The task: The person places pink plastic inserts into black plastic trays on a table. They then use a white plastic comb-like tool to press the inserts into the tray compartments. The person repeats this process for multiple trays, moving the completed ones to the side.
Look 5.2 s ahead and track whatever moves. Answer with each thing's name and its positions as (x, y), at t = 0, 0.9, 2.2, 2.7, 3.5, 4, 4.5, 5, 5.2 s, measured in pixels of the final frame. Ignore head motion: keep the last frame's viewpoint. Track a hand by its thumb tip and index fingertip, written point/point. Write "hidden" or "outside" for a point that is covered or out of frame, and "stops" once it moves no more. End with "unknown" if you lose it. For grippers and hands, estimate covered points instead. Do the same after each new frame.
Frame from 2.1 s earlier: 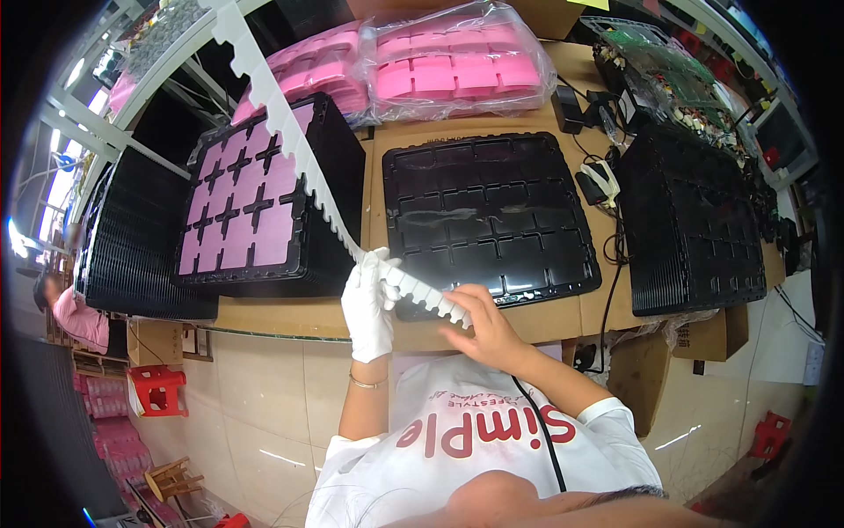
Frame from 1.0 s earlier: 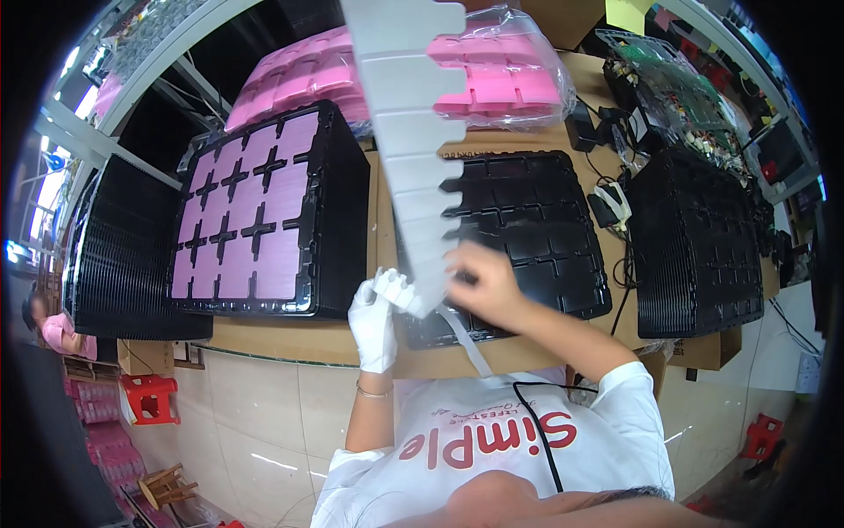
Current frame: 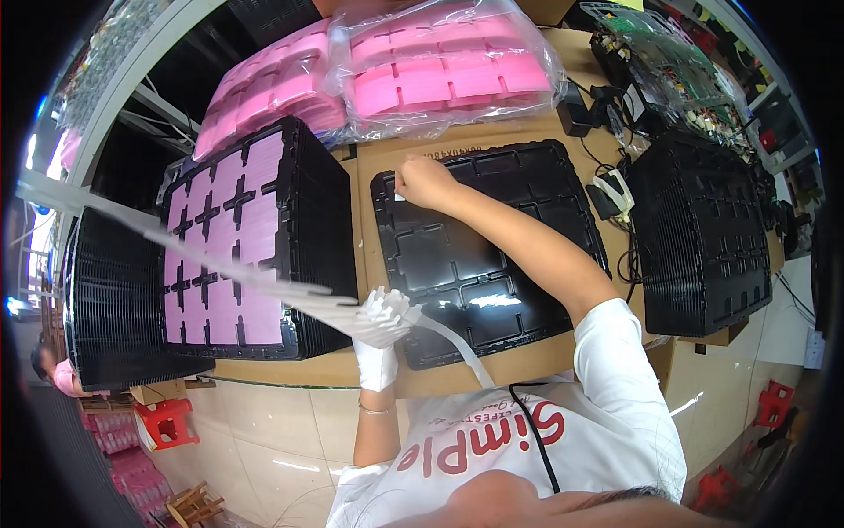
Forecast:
long white notched sticker strip: (264, 281) (282, 259) (321, 239) (339, 232) (323, 260) (334, 229) (297, 257) stops
small white adhesive tab: hidden hidden hidden hidden hidden (483, 329) (542, 163) (537, 159) (537, 159)
small white adhesive tab: hidden hidden hidden hidden (483, 324) (518, 328) hidden hidden hidden
left hand: (385, 299)/(380, 294) (402, 302)/(407, 299) (409, 343)/(405, 336) (412, 342)/(410, 339) (427, 342)/(422, 331) (463, 310)/(461, 301) (433, 305)/(432, 300) stops
right hand: (401, 189)/(402, 187) (398, 204)/(401, 199) (433, 330)/(436, 323) (435, 327)/(437, 319) (472, 342)/(463, 339) (489, 336)/(493, 330) (541, 164)/(545, 162) (540, 157)/(545, 154) (539, 157)/(545, 155)

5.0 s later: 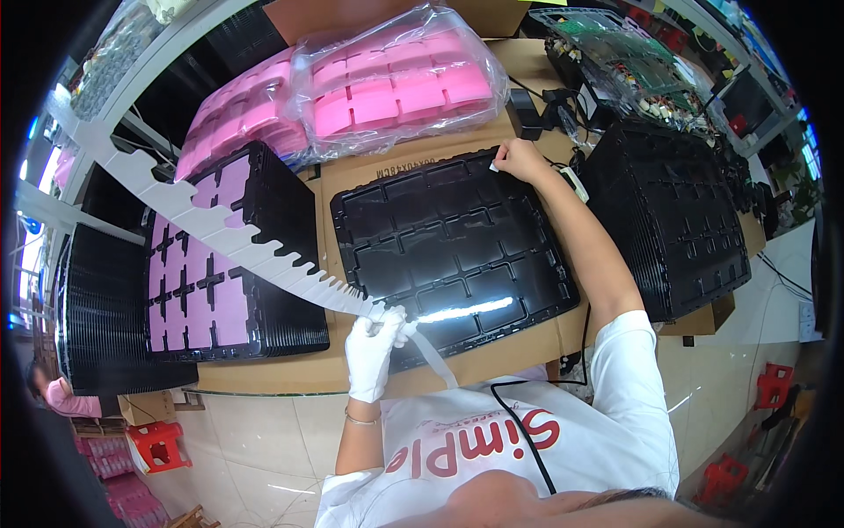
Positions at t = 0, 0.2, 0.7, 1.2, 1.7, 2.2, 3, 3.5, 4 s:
long white notched sticker strip: (264, 261) (263, 266) (268, 260) (266, 256) (265, 259) (272, 252) (328, 244) (323, 246) (327, 251)
small white adhesive tab: hidden hidden hidden hidden hidden (527, 199) (543, 288) stops
left hand: (396, 314)/(396, 310) (396, 314)/(395, 310) (397, 314)/(396, 310) (401, 315)/(397, 311) (399, 316)/(397, 313) (409, 310)/(406, 305) (452, 320)/(447, 315) (458, 323)/(454, 318) (457, 325)/(450, 317)
right hand: (497, 164)/(502, 161) (496, 164)/(502, 162) (499, 164)/(501, 163) (495, 164)/(503, 161) (494, 163)/(502, 162) (533, 189)/(522, 189) (543, 289)/(547, 289) (546, 284)/(552, 283) (543, 282)/(552, 279)

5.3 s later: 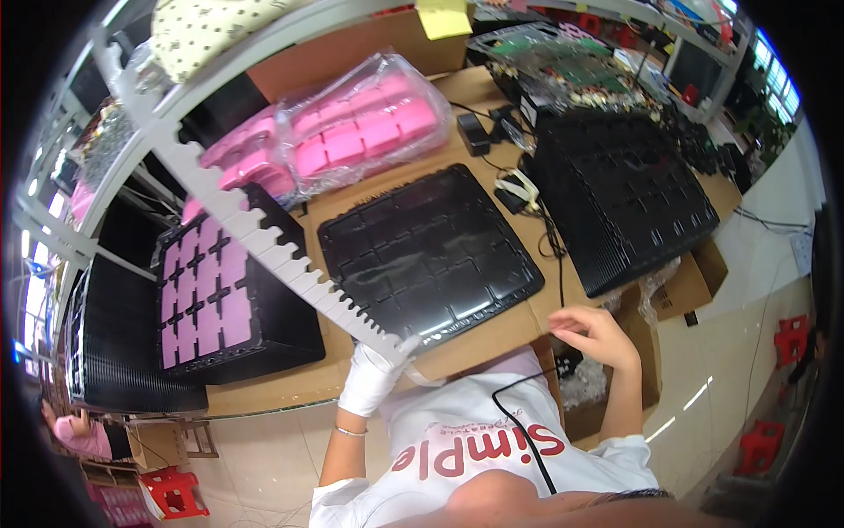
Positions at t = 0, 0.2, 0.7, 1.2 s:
long white notched sticker strip: (283, 264) (271, 237) stops
pink insert sheet: (364, 135) (364, 135) (352, 139) (343, 138)
left hand: (412, 364)/(414, 341) (411, 395)/(408, 356) (345, 355)/(351, 347) (298, 205)/(345, 193)
right hand: (559, 329)/(557, 314) (455, 200)/(456, 195) (382, 140)/(382, 133) (380, 126)/(390, 108)

